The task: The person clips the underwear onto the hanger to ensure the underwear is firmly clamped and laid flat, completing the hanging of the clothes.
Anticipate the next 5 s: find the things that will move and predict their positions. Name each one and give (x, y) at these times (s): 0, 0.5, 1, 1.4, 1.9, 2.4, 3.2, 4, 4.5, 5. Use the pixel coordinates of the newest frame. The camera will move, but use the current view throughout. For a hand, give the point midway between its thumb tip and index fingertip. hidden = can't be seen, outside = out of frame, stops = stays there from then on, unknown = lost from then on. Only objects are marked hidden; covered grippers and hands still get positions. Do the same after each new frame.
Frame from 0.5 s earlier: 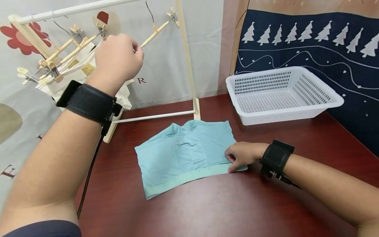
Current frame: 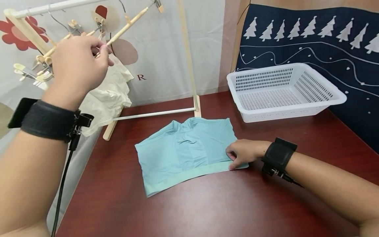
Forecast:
light blue boxer briefs: (188, 153) (188, 153) (188, 153) (188, 153) (188, 153) (188, 153) (188, 153) (186, 145) stops
wooden clip hanger: (129, 25) (117, 67) (164, 121) (196, 146) (210, 159) (213, 168) (212, 176) (215, 177) stops
left hand: (107, 46) (94, 94) (141, 142) (169, 161) (179, 174) (186, 187) (227, 156) (244, 156) (244, 151) (243, 150)
right hand: (236, 167) (234, 166) (226, 144) (235, 129) (250, 147) (251, 152) (252, 165) (256, 164) stops

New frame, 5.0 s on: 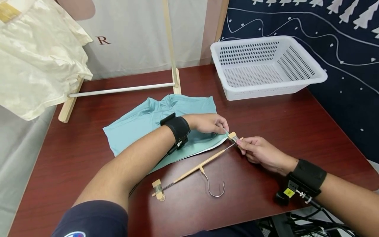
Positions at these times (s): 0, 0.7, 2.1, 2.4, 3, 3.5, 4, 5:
wooden clip hanger: (200, 165) (196, 168) (192, 167) (195, 164) (191, 166) (188, 162) stops
left hand: (227, 134) (227, 133) (145, 166) (132, 185) (124, 182) (125, 177) (122, 176) (125, 181)
right hand: (242, 148) (235, 148) (183, 174) (162, 187) (155, 190) (149, 182) (145, 179) (150, 185)

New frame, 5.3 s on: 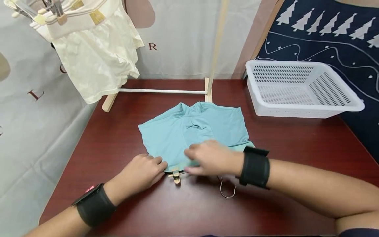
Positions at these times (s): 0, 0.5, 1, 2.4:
left hand: (162, 171) (185, 175) (178, 168) unknown
right hand: (192, 162) (226, 35) (217, 34) unknown

